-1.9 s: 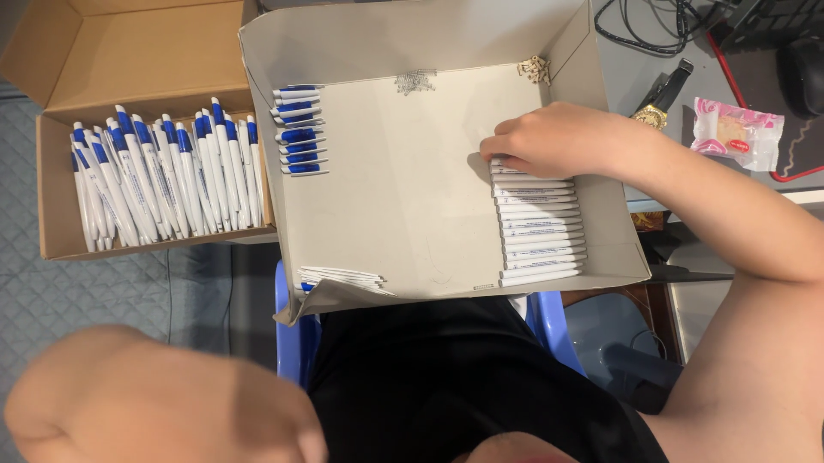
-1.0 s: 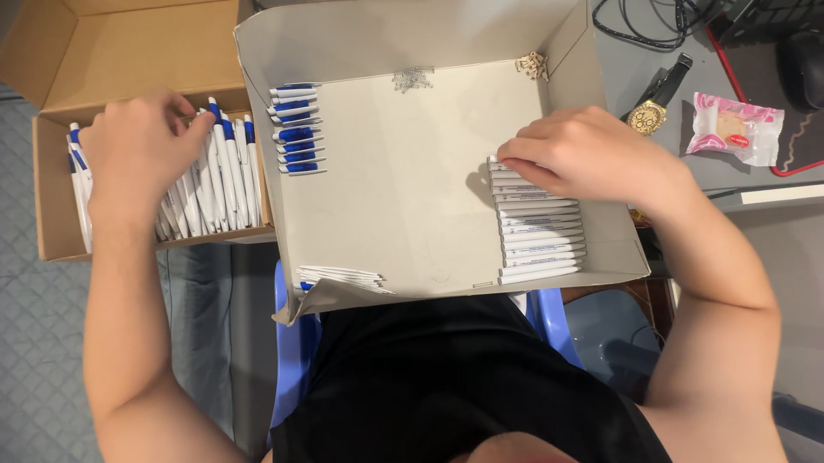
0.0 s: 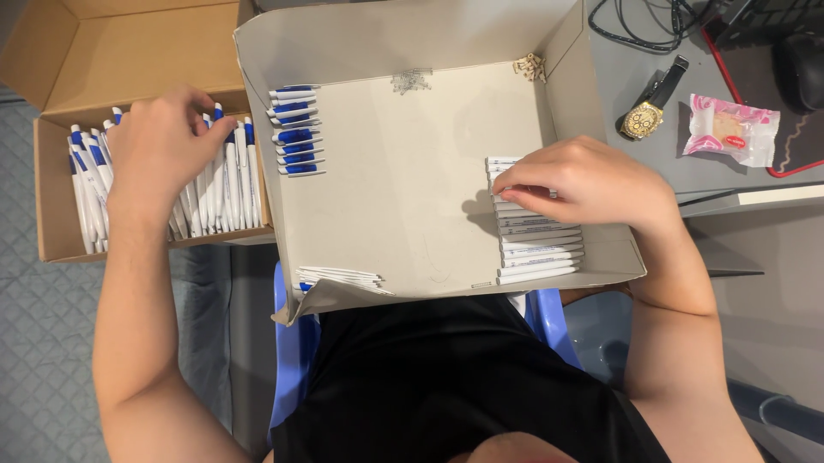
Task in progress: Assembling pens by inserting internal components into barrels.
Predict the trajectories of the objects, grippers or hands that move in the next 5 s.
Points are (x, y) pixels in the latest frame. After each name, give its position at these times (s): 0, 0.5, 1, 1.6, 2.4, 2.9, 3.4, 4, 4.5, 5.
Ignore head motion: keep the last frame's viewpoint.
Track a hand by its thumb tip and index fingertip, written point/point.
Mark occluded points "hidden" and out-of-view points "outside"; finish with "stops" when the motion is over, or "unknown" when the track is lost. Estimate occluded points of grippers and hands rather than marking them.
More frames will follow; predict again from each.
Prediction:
white pen barrel: (223, 177) (223, 177) (220, 175) (161, 108) (461, 191) stops
blue pen top with white clip: (219, 114) (219, 114) (219, 118) (93, 46) (397, 190) (398, 195) (396, 209) (408, 208) stops
left hand: (230, 118)/(209, 116) (223, 118)/(214, 120) (212, 119)/(213, 124) (70, 32)/(72, 12) (403, 200)/(378, 201) (398, 203)/(397, 189) (386, 216)/(399, 203) (401, 221)/(412, 202) (399, 216)/(414, 193) (395, 209)/(409, 194)
right hand: (509, 190)/(499, 194) (508, 194)/(496, 197) (507, 196)/(494, 196) (507, 193)/(497, 196) (506, 205)/(504, 194) (509, 194)/(512, 203) (513, 187)/(514, 198) (511, 185)/(521, 198) (509, 181)/(526, 202) (509, 180)/(534, 203)

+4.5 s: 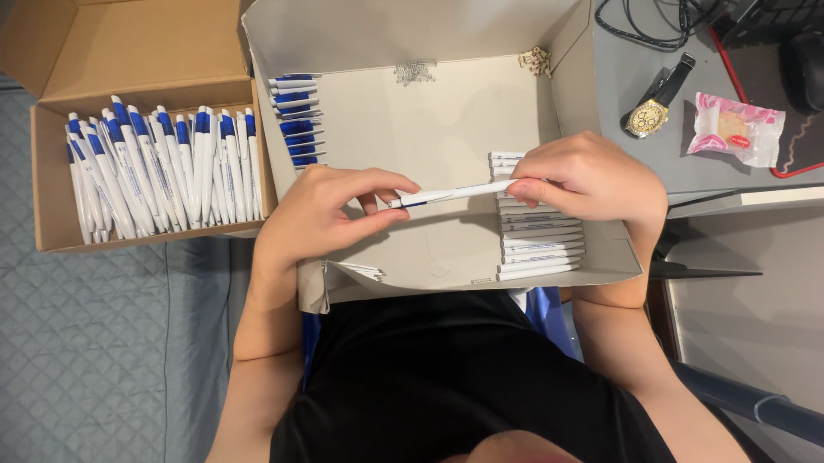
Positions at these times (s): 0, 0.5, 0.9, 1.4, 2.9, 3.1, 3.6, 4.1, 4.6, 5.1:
right hand: (514, 179)/(530, 200) (513, 177)/(538, 200) (512, 177)/(546, 199) (513, 178)/(536, 198) (516, 171)/(513, 187) (516, 171)/(514, 187) (515, 182)/(514, 186) (514, 188)/(514, 181) (515, 182)/(514, 179) (517, 172)/(519, 189)

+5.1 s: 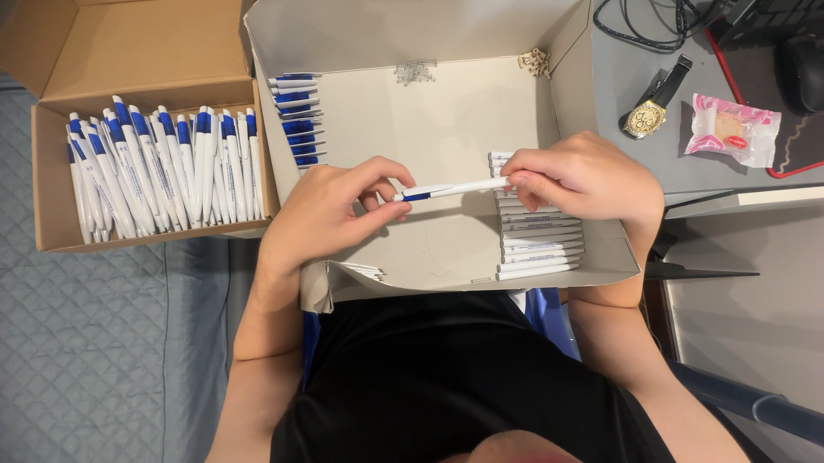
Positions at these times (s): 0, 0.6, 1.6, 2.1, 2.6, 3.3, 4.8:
left hand: (399, 205)/(407, 185) (402, 204)/(409, 196) (407, 207)/(420, 179) (401, 201)/(411, 187) (401, 198)/(411, 193) (400, 193)/(404, 214) (404, 204)/(412, 187)

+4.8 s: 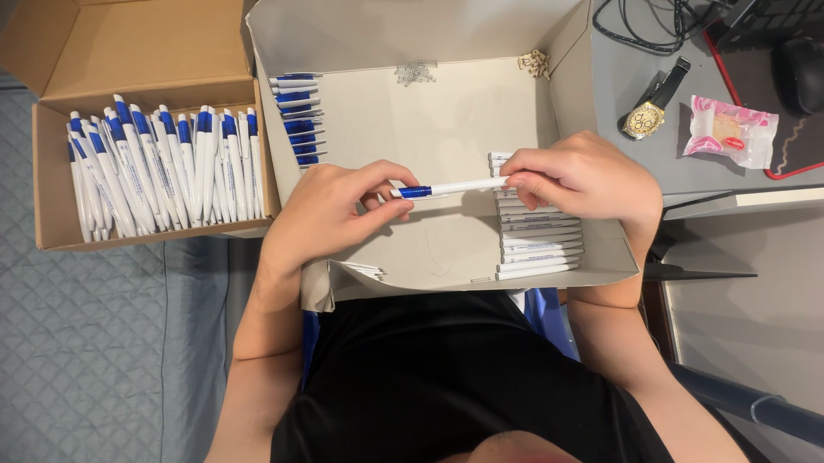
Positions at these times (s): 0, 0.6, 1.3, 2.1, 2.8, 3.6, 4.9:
blue pen top with white clip: (413, 192) (414, 193) (417, 197) (412, 192) (414, 195) (418, 195) (401, 168)
left hand: (404, 203)/(412, 186) (404, 203)/(412, 195) (403, 196)/(416, 201) (406, 202)/(414, 186) (404, 198)/(413, 193) (400, 192)/(408, 207) (388, 178)/(396, 175)
right hand: (513, 174)/(514, 187) (511, 182)/(509, 187) (509, 194)/(509, 181) (511, 176)/(514, 189) (511, 184)/(510, 185) (509, 192)/(511, 181) (516, 176)/(511, 172)

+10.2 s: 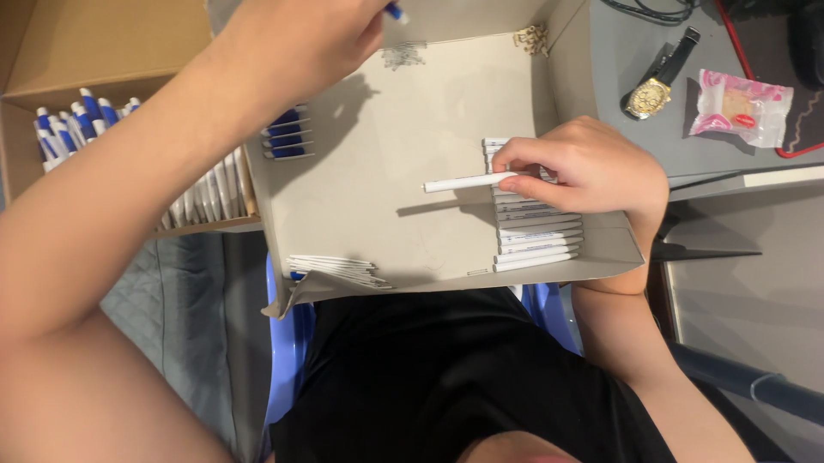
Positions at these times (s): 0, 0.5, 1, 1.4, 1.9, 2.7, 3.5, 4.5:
white pen barrel: (472, 181) (471, 181) (471, 182) (471, 182) (475, 174) (464, 162) (453, 171) hidden
blue pen top with white clip: hidden (290, 42) hidden hidden hidden (264, 65) stops
thin white ink refill: hidden hidden hidden hidden hidden hidden (415, 178) (345, 185)
right hand: (507, 180)/(504, 175) (507, 179)/(504, 176) (508, 180)/(504, 175) (506, 180)/(504, 175) (510, 175)/(511, 169) (503, 159)/(502, 148) (420, 181)/(433, 168) (442, 105)/(447, 116)

